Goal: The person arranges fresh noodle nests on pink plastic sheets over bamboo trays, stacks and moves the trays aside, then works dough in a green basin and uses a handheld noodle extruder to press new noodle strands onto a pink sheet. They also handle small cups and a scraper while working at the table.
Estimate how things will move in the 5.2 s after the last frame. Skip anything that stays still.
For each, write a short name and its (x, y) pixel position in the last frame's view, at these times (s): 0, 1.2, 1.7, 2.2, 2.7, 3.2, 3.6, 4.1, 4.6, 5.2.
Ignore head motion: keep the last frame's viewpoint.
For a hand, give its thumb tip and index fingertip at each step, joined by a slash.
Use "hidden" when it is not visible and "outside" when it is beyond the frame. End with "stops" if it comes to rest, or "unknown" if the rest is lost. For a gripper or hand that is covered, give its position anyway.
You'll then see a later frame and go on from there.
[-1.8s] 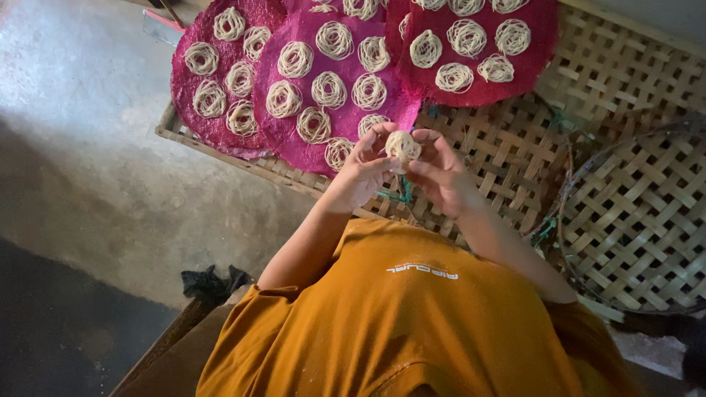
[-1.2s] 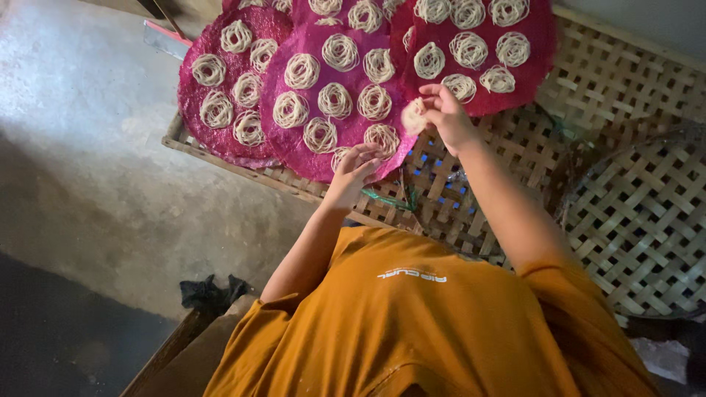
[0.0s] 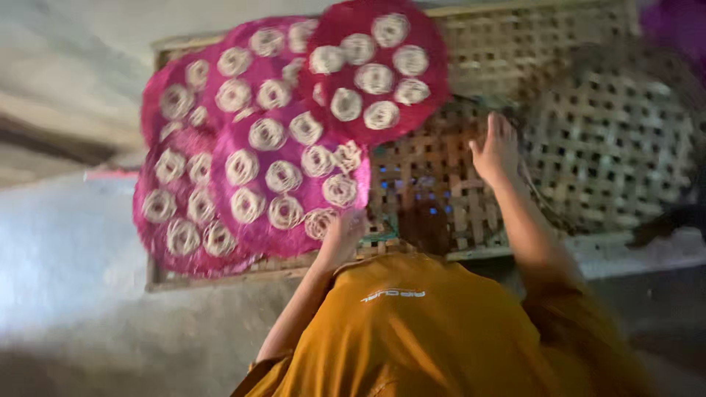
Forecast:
round bamboo tray with green strings: (436, 179) (497, 260) (525, 246) outside outside outside outside outside outside outside
left hand: (360, 223)/(359, 214) (447, 318)/(451, 307) outside unknown
right hand: (462, 138)/(481, 110) (593, 186)/(594, 161) (591, 180)/(593, 157) outside outside outside outside outside outside outside

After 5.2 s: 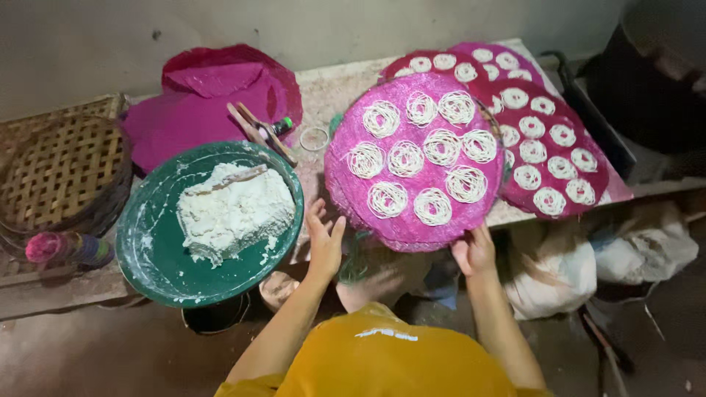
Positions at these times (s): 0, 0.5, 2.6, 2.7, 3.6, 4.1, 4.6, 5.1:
round bamboo tray with green strings: (414, 171) (403, 156) hidden hidden hidden hidden hidden hidden
magenta sheet with noodle nests: (417, 160) (401, 145) (401, 152) stops
stack of small colorful cups: (72, 249) (72, 249) (79, 228) (72, 227) (323, 140) (329, 213) (325, 204) (327, 201)
small green cup: hidden hidden hidden hidden (334, 111) (377, 192) (384, 192) (384, 192)
small bright pink cup: (44, 248) (44, 248) (79, 225) (74, 225) (342, 87) (381, 173) (356, 107) (385, 92)
small yellow cup: hidden hidden hidden hidden (321, 116) (328, 200) (323, 194) (325, 195)
left hand: (346, 215)/(323, 196) (347, 219)/(349, 210) (124, 228)/(65, 234) (121, 228)/(59, 235) (347, 173)/(311, 138) (343, 232)/(311, 222) (345, 227)/(309, 220) (343, 291)/(333, 270)
right hand: (469, 218)/(465, 201) (443, 175)/(439, 166) unknown

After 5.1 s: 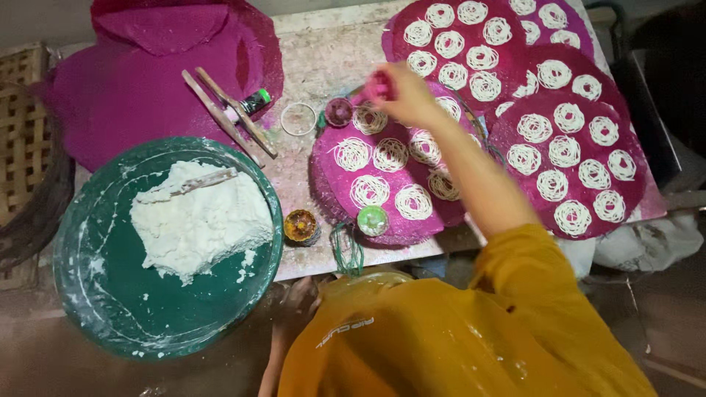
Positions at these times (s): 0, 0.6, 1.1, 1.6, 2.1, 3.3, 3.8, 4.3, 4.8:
crimson sheet with noodle nests: (568, 163) (568, 163) (568, 163) (568, 163) (568, 163) (568, 163) (568, 163) (590, 175) (577, 171)
round woven bamboo tray: (17, 143) (17, 143) (17, 143) outside outside (391, 152) (400, 160) stops
small bright pink cup: (377, 87) (416, 105) (445, 118) (445, 118) (445, 118) hidden hidden hidden hidden
left hand: (321, 297)/(310, 274) (334, 259)/(334, 233) (70, 286)/(64, 275) outside outside (295, 167)/(287, 157) (424, 153)/(427, 129) (475, 149)/(461, 118) (474, 152)/(465, 145)
right hand: (374, 104)/(376, 81) (434, 96)/(442, 71) (200, 126)/(187, 116) (309, 191)/(299, 176) (500, 191)/(498, 181) (463, 167)/(476, 142) (579, 183)/(600, 168) (615, 195)/(625, 198) (613, 193)/(620, 202)

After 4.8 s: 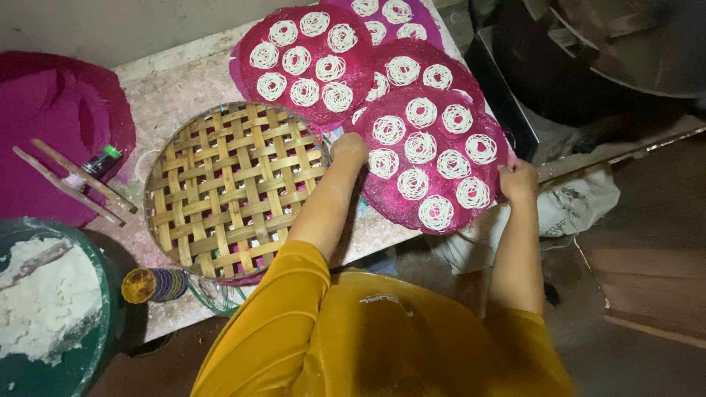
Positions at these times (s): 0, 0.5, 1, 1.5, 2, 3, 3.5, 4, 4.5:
crimson sheet with noodle nests: (430, 158) (464, 117) (261, 132) (252, 155) stops
stack of small colorful cups: (162, 286) (162, 286) (162, 286) (162, 286) (165, 278) (171, 264) stops
small yellow cup: (139, 286) (139, 286) (139, 286) (139, 286) (152, 265) (178, 223) (221, 233) (258, 232) (340, 127)
small purple cup: hidden hidden hidden hidden hidden hidden (193, 251) (148, 131) (173, 130)
left hand: (362, 152)/(354, 146) (371, 89)/(357, 93) (153, 147)/(151, 148) (144, 210)/(129, 201) (211, 277)/(159, 272) (211, 285)/(177, 274) (226, 257)/(190, 229) (172, 127)/(142, 111) (197, 135)/(164, 110)
right hand: (498, 164)/(507, 171) (555, 81)/(557, 81) (334, 71)/(337, 72) (331, 106)/(331, 98) (187, 255)/(158, 242) (206, 239)/(182, 205) (248, 252)/(223, 213) (274, 250)/(260, 208) (342, 148)/(343, 102)

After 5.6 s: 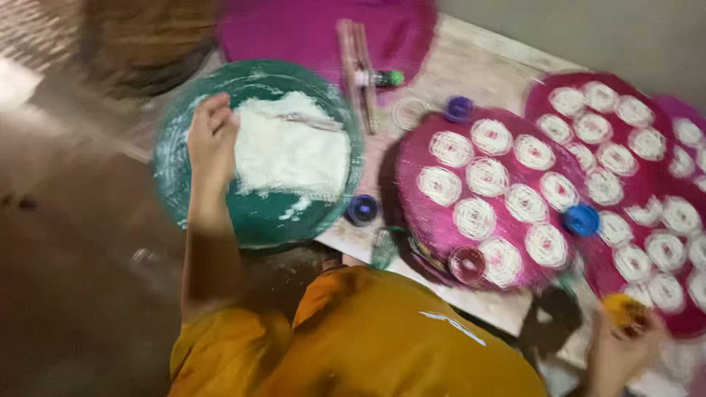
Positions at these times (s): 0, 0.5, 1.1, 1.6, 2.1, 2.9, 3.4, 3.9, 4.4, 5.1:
crimson sheet with noodle nests: (651, 248) (651, 248) (651, 248) (651, 248) (651, 248) (651, 248) (651, 248) (662, 270) (666, 267) (702, 278)
round woven bamboo tray: (143, 33) outside outside (505, 109) (532, 204) (504, 207) (493, 209) stops
small yellow cup: (625, 314) (399, 99) (391, 111) stops
left hand: (236, 118)/(223, 97) (131, 24)/(140, 33) outside (350, 143)/(363, 139) (419, 174)/(436, 163) (396, 176)/(414, 164) (539, 205)/(563, 195) (628, 221)/(619, 212) (639, 267)/(583, 240) (631, 234)/(619, 236)
right hand: (598, 303)/(641, 307) (399, 118)/(410, 78) (389, 66)/(406, 36) outside (602, 268)/(624, 247) (562, 276)/(591, 262) (701, 366)/outside outside outside outside

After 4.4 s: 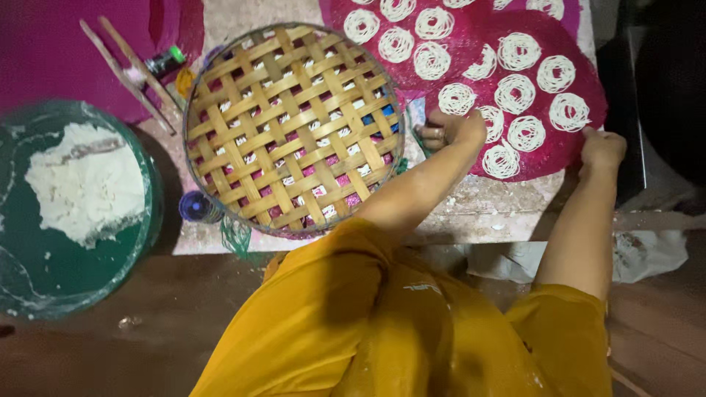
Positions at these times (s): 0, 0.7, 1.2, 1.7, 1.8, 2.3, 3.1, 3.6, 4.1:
crimson sheet with noodle nests: (516, 97) (539, 94) (552, 125) (549, 132) (552, 130) (512, 81) (297, 107) stops
stack of small colorful cups: (203, 207) (203, 207) (203, 207) (203, 207) (203, 207) (203, 207) (203, 207) (219, 198) (217, 205)
small dark blue cup: (194, 206) (194, 206) (194, 206) (194, 206) (194, 206) (194, 206) (194, 206) (220, 196) (217, 207)
left hand: (482, 111)/(432, 111) (462, 83)/(459, 90) (463, 106)/(445, 108) (476, 103)/(465, 101) (483, 96)/(473, 92) (437, 16)/(430, 12) (205, 143)/(186, 122) (237, 208)/(203, 172) (235, 207)/(204, 183)
right hand: (580, 113)/(586, 120) (657, 70)/(653, 68) (664, 123)/(661, 121) (655, 141)/(656, 142) (654, 139)/(656, 139) (677, 57)/(679, 54) (449, 101)/(450, 91) (351, 79)/(350, 73) (268, 117)/(269, 118)

